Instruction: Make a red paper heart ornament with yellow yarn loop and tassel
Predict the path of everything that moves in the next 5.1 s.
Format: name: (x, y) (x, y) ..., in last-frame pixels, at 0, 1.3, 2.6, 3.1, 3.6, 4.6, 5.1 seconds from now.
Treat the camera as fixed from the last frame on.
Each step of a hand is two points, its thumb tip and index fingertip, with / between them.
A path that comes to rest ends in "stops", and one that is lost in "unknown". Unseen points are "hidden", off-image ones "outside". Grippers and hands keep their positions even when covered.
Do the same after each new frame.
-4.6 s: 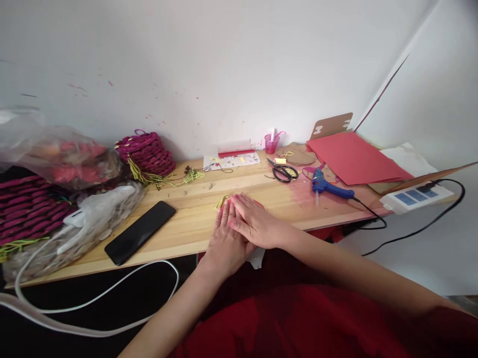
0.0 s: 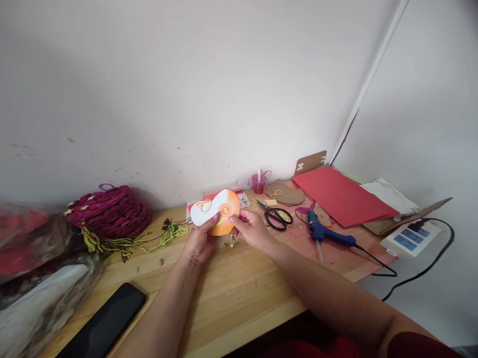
red-backed paper heart with orange and white print and yellow yarn: (217, 212) (207, 208) (208, 205) (208, 209) (206, 209) stops
black-handled scissors: (275, 215) (267, 211) (240, 219) stops
left hand: (221, 215)/(216, 207) (209, 212)/(206, 205) (212, 208)/(207, 199) (210, 210)/(203, 198) (208, 211)/(200, 199) (206, 209)/(198, 200) (203, 208)/(197, 199)
right hand: (228, 218)/(231, 222) (269, 214)/(270, 211) (229, 217)/(237, 227) (231, 215)/(240, 225) (232, 214)/(241, 226) (230, 218)/(242, 227) (230, 217)/(243, 228)

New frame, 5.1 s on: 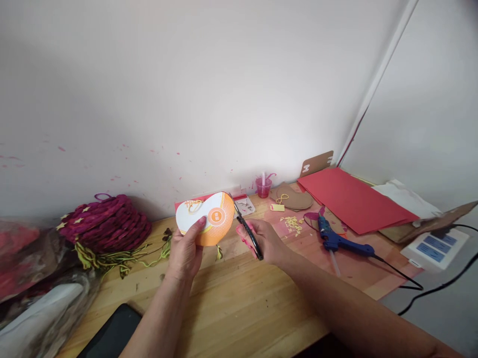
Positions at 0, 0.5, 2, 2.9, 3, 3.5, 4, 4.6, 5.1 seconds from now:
red-backed paper heart with orange and white print and yellow yarn: (205, 219) (204, 219) (204, 219) (199, 218) (199, 218) (198, 218) (193, 218) (192, 219) (199, 221)
black-handled scissors: (246, 229) hidden (247, 230) (243, 234) stops
left hand: (205, 218)/(198, 208) (204, 217)/(196, 208) (202, 217)/(196, 209) (197, 214)/(188, 206) (196, 214)/(186, 206) (196, 214)/(184, 203) (192, 214)/(178, 198) (189, 214)/(176, 199) (196, 215)/(181, 201)

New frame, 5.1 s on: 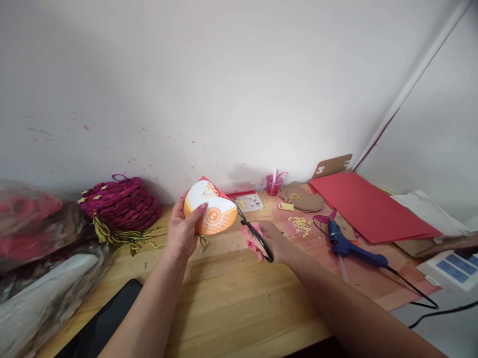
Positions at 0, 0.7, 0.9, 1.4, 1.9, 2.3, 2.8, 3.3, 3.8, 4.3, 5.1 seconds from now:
right hand: (239, 231)/(253, 243) (241, 224)/(254, 241) (241, 226)/(256, 241) (241, 226)/(256, 241) (241, 227)/(257, 240) (240, 228)/(256, 240) (241, 225)/(254, 241) (242, 225)/(256, 240) (240, 231)/(258, 244) (239, 236)/(259, 247) (237, 242)/(258, 248)

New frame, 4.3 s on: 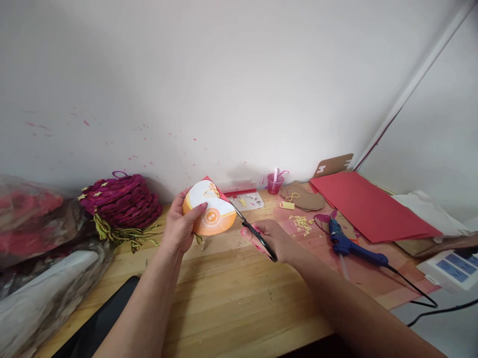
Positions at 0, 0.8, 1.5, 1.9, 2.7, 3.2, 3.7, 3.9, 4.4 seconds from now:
red-backed paper heart with orange and white print and yellow yarn: (208, 209) (207, 211) (211, 214) (215, 216) stops
left hand: (209, 204)/(195, 189) (207, 206)/(197, 188) (212, 210)/(204, 190) (217, 213)/(211, 204) (219, 211)/(202, 211) (216, 211)/(204, 207) stops
right hand: (240, 234)/(261, 245) (239, 240)/(260, 246) (237, 244)/(260, 247) (238, 243)/(260, 243) stops

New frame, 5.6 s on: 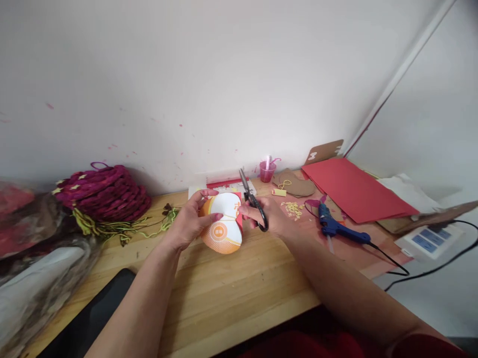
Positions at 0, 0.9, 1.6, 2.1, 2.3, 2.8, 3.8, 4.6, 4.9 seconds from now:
red-backed paper heart with orange and white print and yellow yarn: (223, 220) (230, 209) (230, 205) (229, 206) (228, 206) (232, 202) (231, 204) (217, 199) (216, 199)
left hand: (223, 215)/(215, 195) (237, 209)/(223, 198) (230, 204)/(218, 196) (233, 206)/(216, 196) (232, 205)/(216, 195) (238, 212)/(221, 197) (236, 206)/(205, 193) (224, 199)/(206, 189) (224, 200)/(212, 192)
right hand: (237, 211)/(247, 215) (238, 204)/(249, 209) (237, 208)/(247, 211) (234, 211)/(246, 212) (234, 211)/(245, 212) (239, 204)/(248, 210) (237, 206)/(249, 211) (240, 198)/(242, 213) (237, 203)/(240, 221)

